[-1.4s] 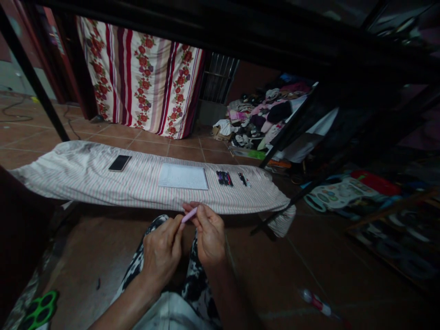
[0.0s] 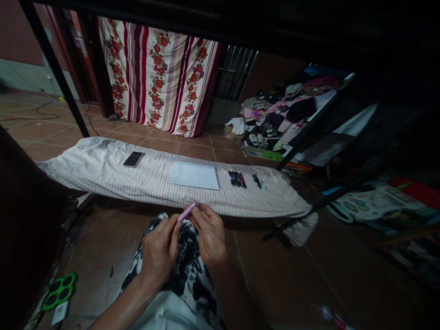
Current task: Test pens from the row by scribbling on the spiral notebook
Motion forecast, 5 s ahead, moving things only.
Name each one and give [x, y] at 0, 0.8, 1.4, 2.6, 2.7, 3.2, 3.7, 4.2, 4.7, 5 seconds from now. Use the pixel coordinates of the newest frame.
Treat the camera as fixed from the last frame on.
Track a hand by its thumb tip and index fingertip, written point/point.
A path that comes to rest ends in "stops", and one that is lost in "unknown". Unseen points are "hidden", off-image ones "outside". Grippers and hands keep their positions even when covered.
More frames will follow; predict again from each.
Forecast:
left hand: [179, 226]/[182, 216] [185, 226]/[188, 219] [185, 226]/[190, 220] [187, 222]/[191, 217] [187, 222]/[191, 217] [187, 222]/[190, 219] [186, 224]/[189, 219] [184, 224]/[188, 219] stops

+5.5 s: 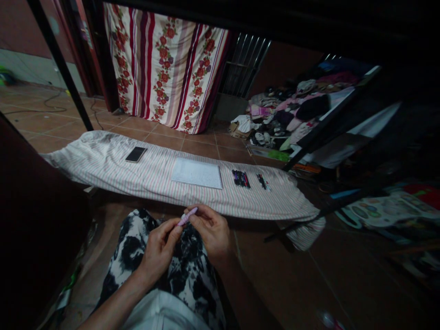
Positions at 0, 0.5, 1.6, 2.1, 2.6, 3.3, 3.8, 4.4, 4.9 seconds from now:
pink pen barrel: [181, 223] [183, 225] [180, 225] [174, 229] [173, 233] [183, 202] [195, 182] [194, 176] [193, 173]
pink pen tip section: [191, 213] [194, 213] [196, 208] [198, 205] [202, 205] [207, 175] [213, 162] [219, 167] [213, 171]
thin ink refill: hidden hidden hidden [186, 218] [188, 218] [195, 190] [204, 173] [201, 169] [199, 167]
left hand: [181, 227]/[186, 222] [181, 230]/[186, 224] [182, 227]/[185, 220] [184, 223]/[188, 220] [184, 226]/[189, 224] [193, 195]/[195, 198] [202, 176]/[203, 180] unknown
right hand: [190, 215]/[189, 209] [190, 214]/[188, 208] [195, 210]/[193, 203] [197, 206]/[195, 200] [201, 203]/[200, 198] [208, 172]/[207, 171] [215, 159]/[214, 160] [215, 169]/[217, 167] [212, 172]/[213, 172]

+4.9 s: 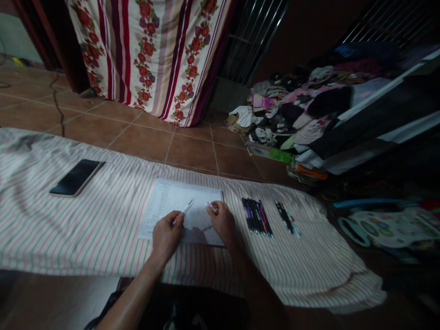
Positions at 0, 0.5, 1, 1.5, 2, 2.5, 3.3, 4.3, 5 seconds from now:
pink pen barrel: [175, 221] [175, 223] [177, 226] [175, 225] [167, 223] [166, 223] [175, 227] [165, 219] [162, 215]
pink pen tip section: [212, 206] [209, 211] [207, 208] hidden hidden hidden [199, 216] stops
thin ink refill: [188, 207] [188, 209] [190, 213] [188, 213] [181, 210] [181, 210] [187, 218] [189, 219] [184, 217]
left hand: [183, 215]/[185, 220] [182, 218]/[184, 222] [185, 219]/[187, 224] [183, 219]/[185, 225] [174, 217]/[175, 221] [174, 217]/[176, 221] [182, 223]/[183, 226] [167, 221]/[169, 216] [164, 215]/[169, 213]
right hand: [209, 207]/[211, 205] [216, 215]/[214, 211] [196, 209]/[195, 210] [195, 205]/[193, 208] [192, 209]/[190, 213] [194, 211]/[192, 209] [188, 217]/[187, 225] [203, 211]/[203, 215] [198, 215]/[198, 218]

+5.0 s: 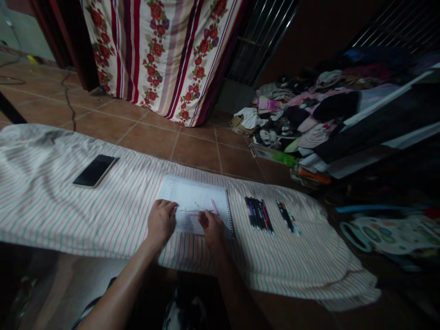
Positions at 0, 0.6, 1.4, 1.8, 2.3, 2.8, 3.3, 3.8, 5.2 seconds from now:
left hand: [175, 208]/[178, 206] [178, 210]/[184, 208] [176, 211]/[182, 209] [179, 217]/[182, 212] [179, 216]/[181, 216] [179, 216]/[181, 219] [178, 216]/[181, 215] [178, 216]/[183, 213] [171, 206]/[174, 205]
right hand: [205, 210]/[205, 213] [200, 207]/[202, 214] [200, 209]/[201, 214] [201, 210]/[202, 212] [202, 209]/[202, 213] [205, 210]/[205, 213] [198, 210]/[200, 216] [197, 212]/[199, 217] [209, 225]/[208, 229]

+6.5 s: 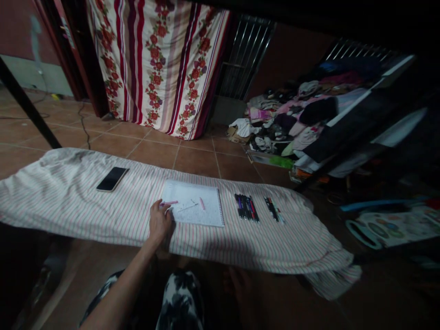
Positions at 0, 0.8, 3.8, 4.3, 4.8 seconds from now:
left hand: [167, 211]/[171, 206] [152, 254]/[157, 247] [177, 208]/[178, 207] [173, 209]/[175, 207] [167, 211]/[168, 211]
right hand: [229, 266]/[228, 270] [252, 326]/[253, 323] unknown

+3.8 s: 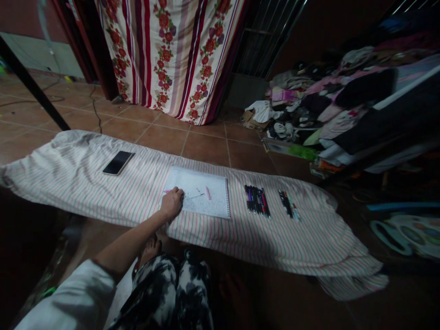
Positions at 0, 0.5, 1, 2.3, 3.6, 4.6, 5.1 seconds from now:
pink pen barrel: [168, 192] [168, 192] [168, 192] [168, 192] [168, 192] [172, 189] [163, 213]
left hand: [182, 195]/[183, 195] [178, 196]/[179, 194] [171, 198]/[172, 198] [193, 238]/[192, 238] [191, 217]/[193, 217] [172, 191]/[174, 190] [169, 217]/[170, 215]

